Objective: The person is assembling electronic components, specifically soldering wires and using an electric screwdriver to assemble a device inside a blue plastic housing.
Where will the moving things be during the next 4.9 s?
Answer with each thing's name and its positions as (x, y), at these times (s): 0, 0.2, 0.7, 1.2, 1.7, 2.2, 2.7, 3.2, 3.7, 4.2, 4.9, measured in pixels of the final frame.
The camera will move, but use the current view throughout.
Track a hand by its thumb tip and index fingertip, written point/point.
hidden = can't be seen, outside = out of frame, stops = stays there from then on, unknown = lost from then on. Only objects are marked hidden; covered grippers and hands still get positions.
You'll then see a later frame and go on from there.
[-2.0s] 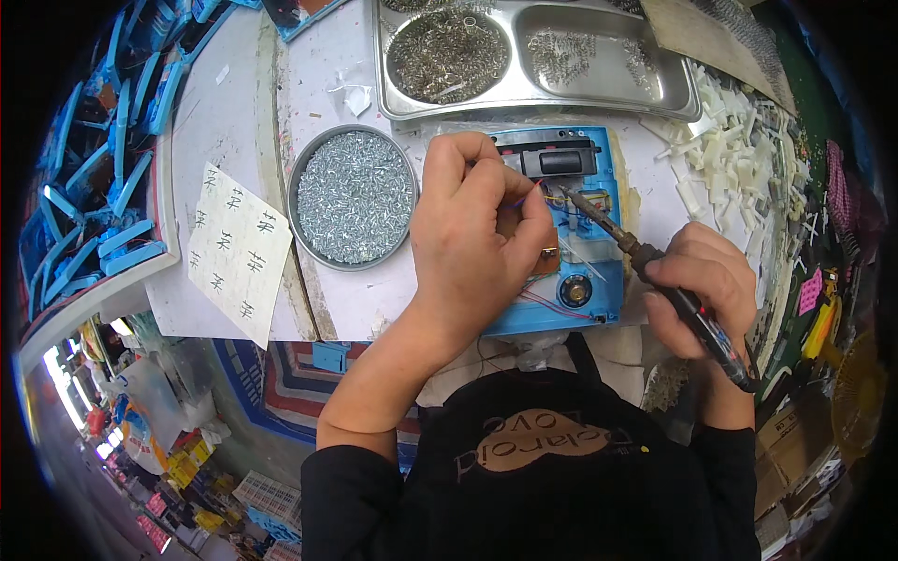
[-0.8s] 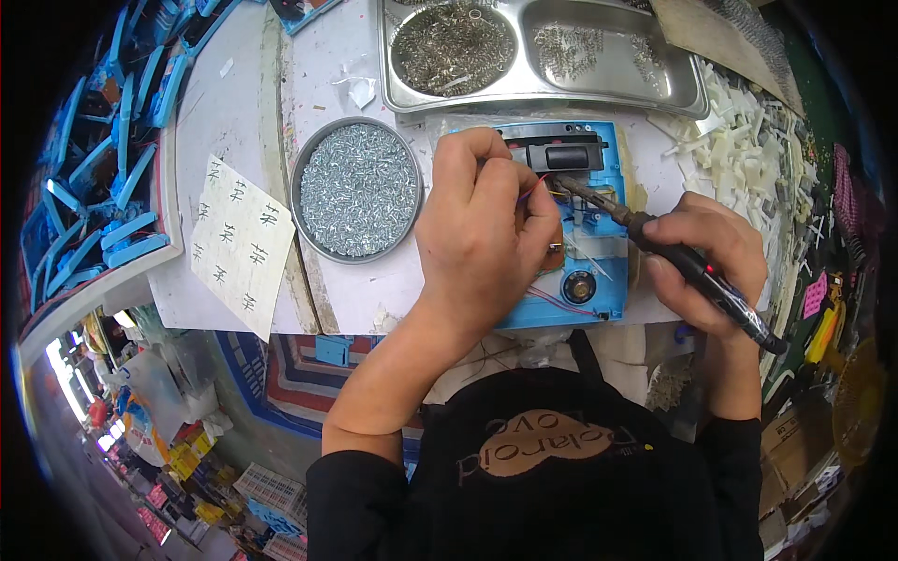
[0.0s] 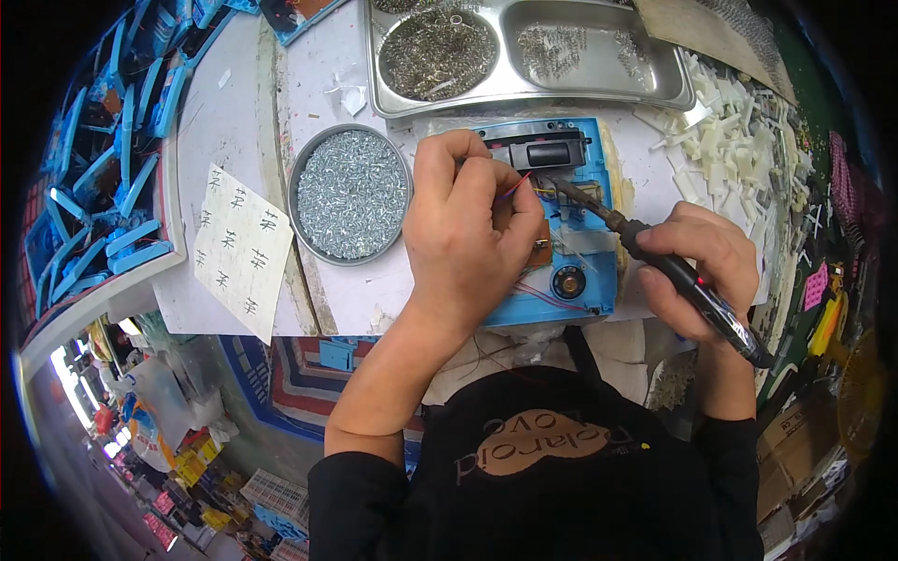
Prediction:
black soldering iron: (659, 257) (655, 253) (655, 249) (675, 261) (693, 265) (708, 263) (717, 253) (623, 202) (607, 208) (733, 292) (684, 307)
left hand: (518, 186)/(508, 182) (518, 189)/(508, 182) (520, 188)/(509, 181) (518, 186)/(508, 182) (519, 182)/(508, 183) (517, 190)/(507, 177) (559, 236)/(563, 227) (560, 231)/(553, 227) (555, 227)/(547, 223) (548, 262)/(554, 253) (537, 258)/(552, 248)
right hand: (640, 266)/(646, 237) (634, 260)/(637, 232) (631, 254)/(633, 224) (657, 276)/(666, 239) (676, 283)/(690, 241) (692, 279)/(707, 233) (675, 274)/(706, 219) (587, 225)/(610, 156) (598, 228)/(591, 171) (725, 315)/(741, 272) (663, 316)/(656, 294)

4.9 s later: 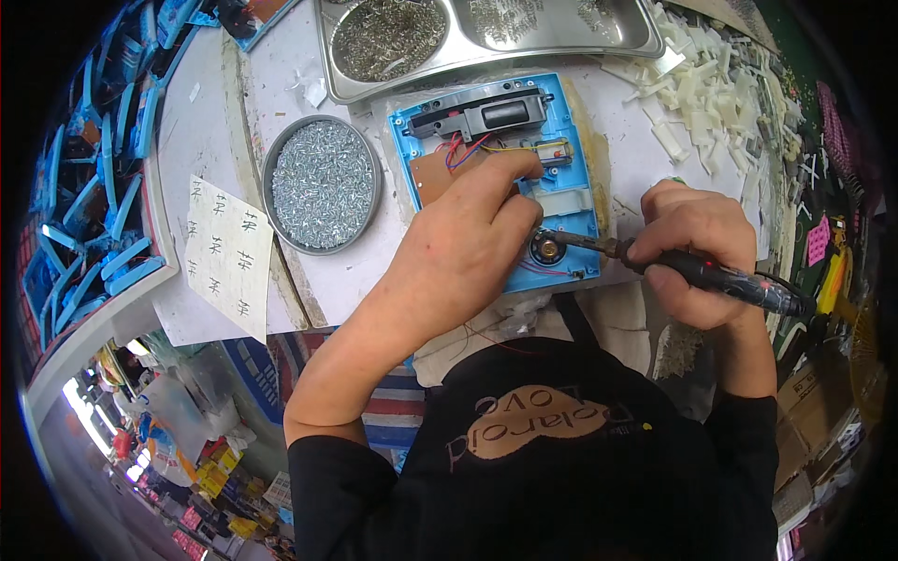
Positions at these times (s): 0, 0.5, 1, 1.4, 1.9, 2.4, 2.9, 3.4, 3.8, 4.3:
black soldering iron: (673, 262) (693, 252) (691, 260) (684, 256) (677, 256) (721, 263) (731, 241) (716, 227) (694, 224) (694, 217)
left hand: (514, 226)/(527, 213) (516, 232)/(525, 216) (522, 236)/(532, 220) (523, 244)/(528, 227) (523, 245)/(527, 225) (521, 245)/(526, 225) (520, 184)/(528, 159) (532, 176)/(537, 163) stops
right hand: (653, 275)/(641, 250) (664, 258)/(656, 228) (669, 268)/(659, 238) (653, 265)/(643, 236) (646, 262)/(637, 234) (719, 270)/(709, 231) (735, 255)/(724, 204) (709, 235)/(699, 192) (675, 228)/(673, 192) (679, 219)/(673, 185)

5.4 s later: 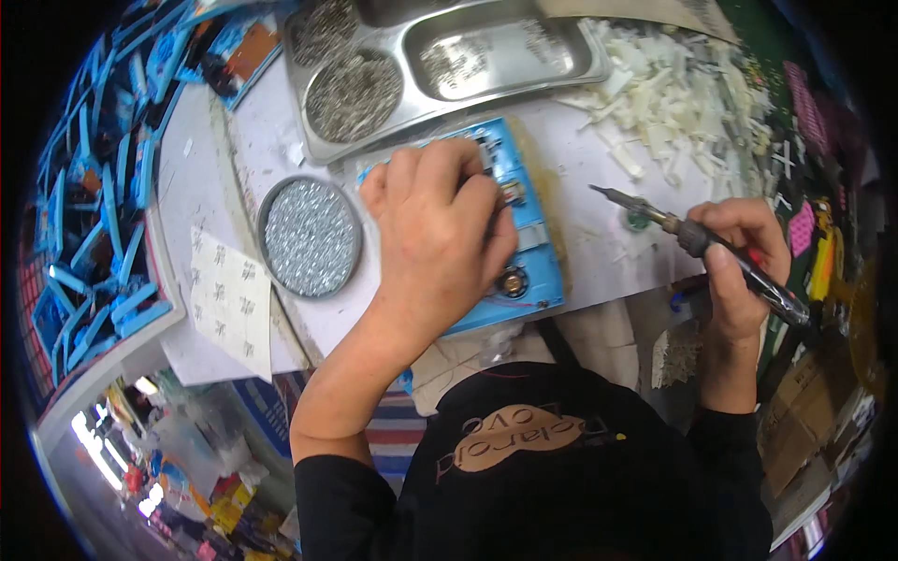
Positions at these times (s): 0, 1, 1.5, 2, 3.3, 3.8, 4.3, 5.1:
left hand: (492, 216)/(487, 202) (490, 211)/(488, 196) (456, 243)/(455, 221) (470, 294)/(489, 266) (492, 238)/(505, 203) (478, 220)/(479, 199) (470, 236)/(494, 200) (473, 228)/(500, 191)
right hand: (707, 253)/(710, 215) (811, 247)/(807, 214) (563, 265)/(561, 252) (544, 236)/(552, 224) (534, 186)/(549, 193) (526, 196)/(544, 188) outside unknown

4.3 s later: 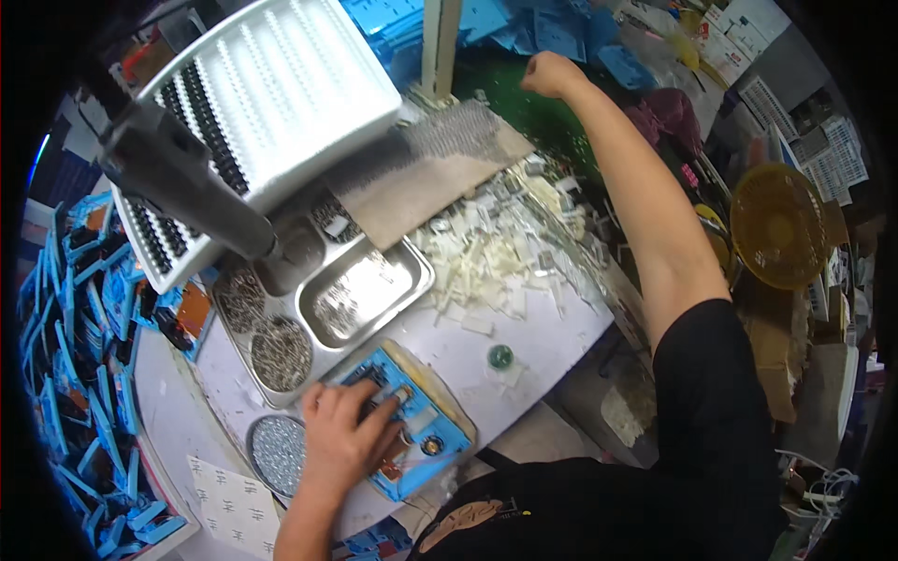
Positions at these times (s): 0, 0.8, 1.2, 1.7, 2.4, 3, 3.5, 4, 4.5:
blue plastic housing cover: hidden hidden (473, 23) (550, 45) (363, 456) (390, 422) (381, 427) stops
left hand: (391, 428)/(393, 403) (391, 422)/(395, 395) (387, 416)/(386, 395) (380, 386)/(373, 370) (271, 450)/(321, 417) (394, 453)/(324, 422) (383, 455)/(320, 428) (386, 464)/(334, 442) (397, 483)/(346, 443)
right hand: (523, 86)/(527, 77) (511, 63)/(505, 58) (451, 45)/(452, 32) (587, 68)/(590, 66) (405, 348)/(361, 351) (460, 420)/(439, 377) (448, 416)/(420, 388) (452, 428)/(404, 408) (456, 430)/(413, 405)

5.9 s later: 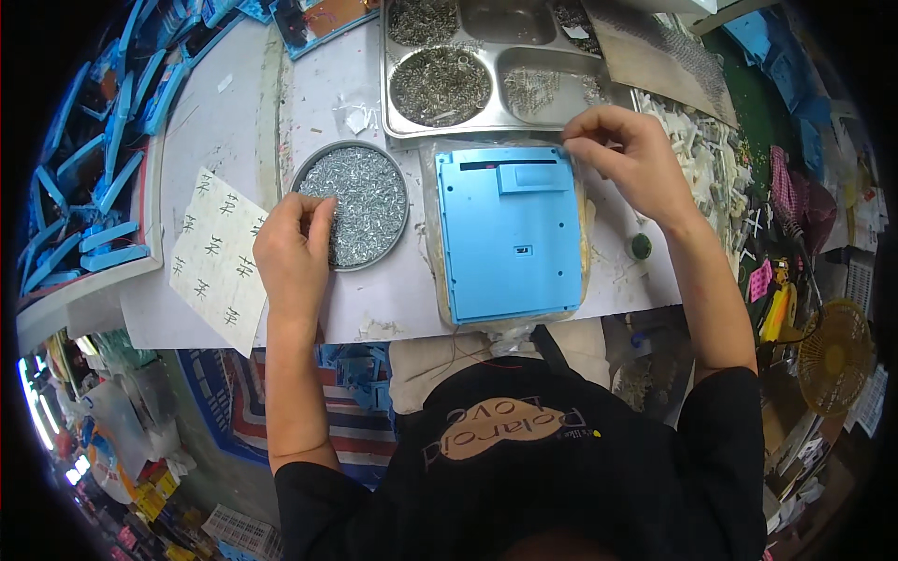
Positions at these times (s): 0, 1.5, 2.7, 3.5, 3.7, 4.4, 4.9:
left hand: (326, 203)/(317, 209) (467, 180)/(439, 187) (342, 201)/(328, 215) (468, 184)/(441, 190) (456, 199)/(432, 201) (556, 285)/(562, 276) (437, 248)/(427, 220)
right hand: (570, 150)/(563, 140) (553, 149)/(552, 137) (521, 140)/(523, 131) (576, 228)/(575, 207) (593, 212)/(591, 196) (644, 239)/(649, 225) (668, 174)/(675, 152)

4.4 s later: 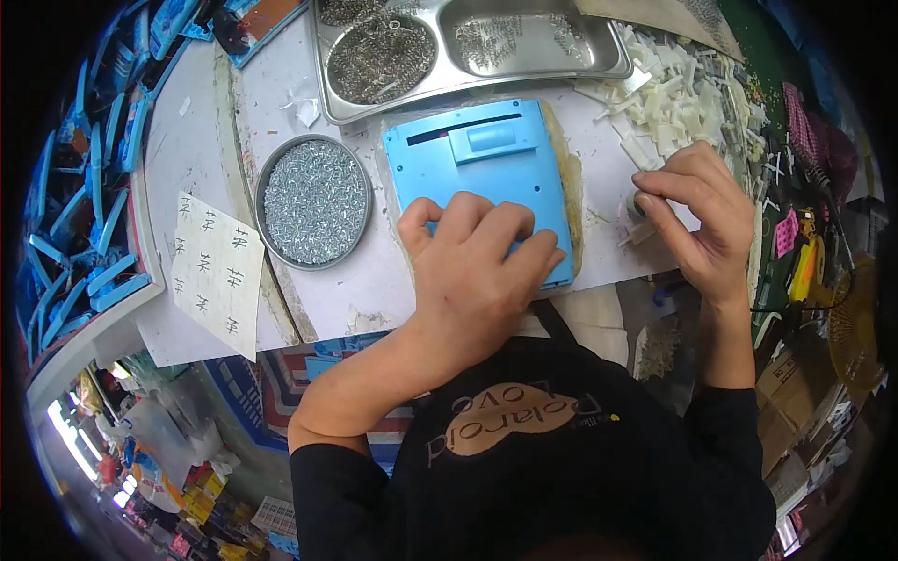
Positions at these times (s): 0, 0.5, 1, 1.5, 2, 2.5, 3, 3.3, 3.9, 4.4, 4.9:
gray electric screwdriver: hidden hidden hidden (719, 131) (768, 256) (764, 301) (747, 354) (688, 422) (744, 247) (720, 63) outside
left hand: (544, 257)/(548, 248) (402, 234)/(382, 208) (305, 220)/(299, 225) (390, 220)/(386, 202) (488, 260)/(483, 248) (524, 317)/(520, 312) (477, 236)/(456, 234) (490, 251)/(477, 245) (495, 258)/(479, 248) (496, 262)/(482, 250) (501, 264)/(483, 255)
right hand: (642, 196)/(644, 178) (660, 113)/(664, 85) unknown

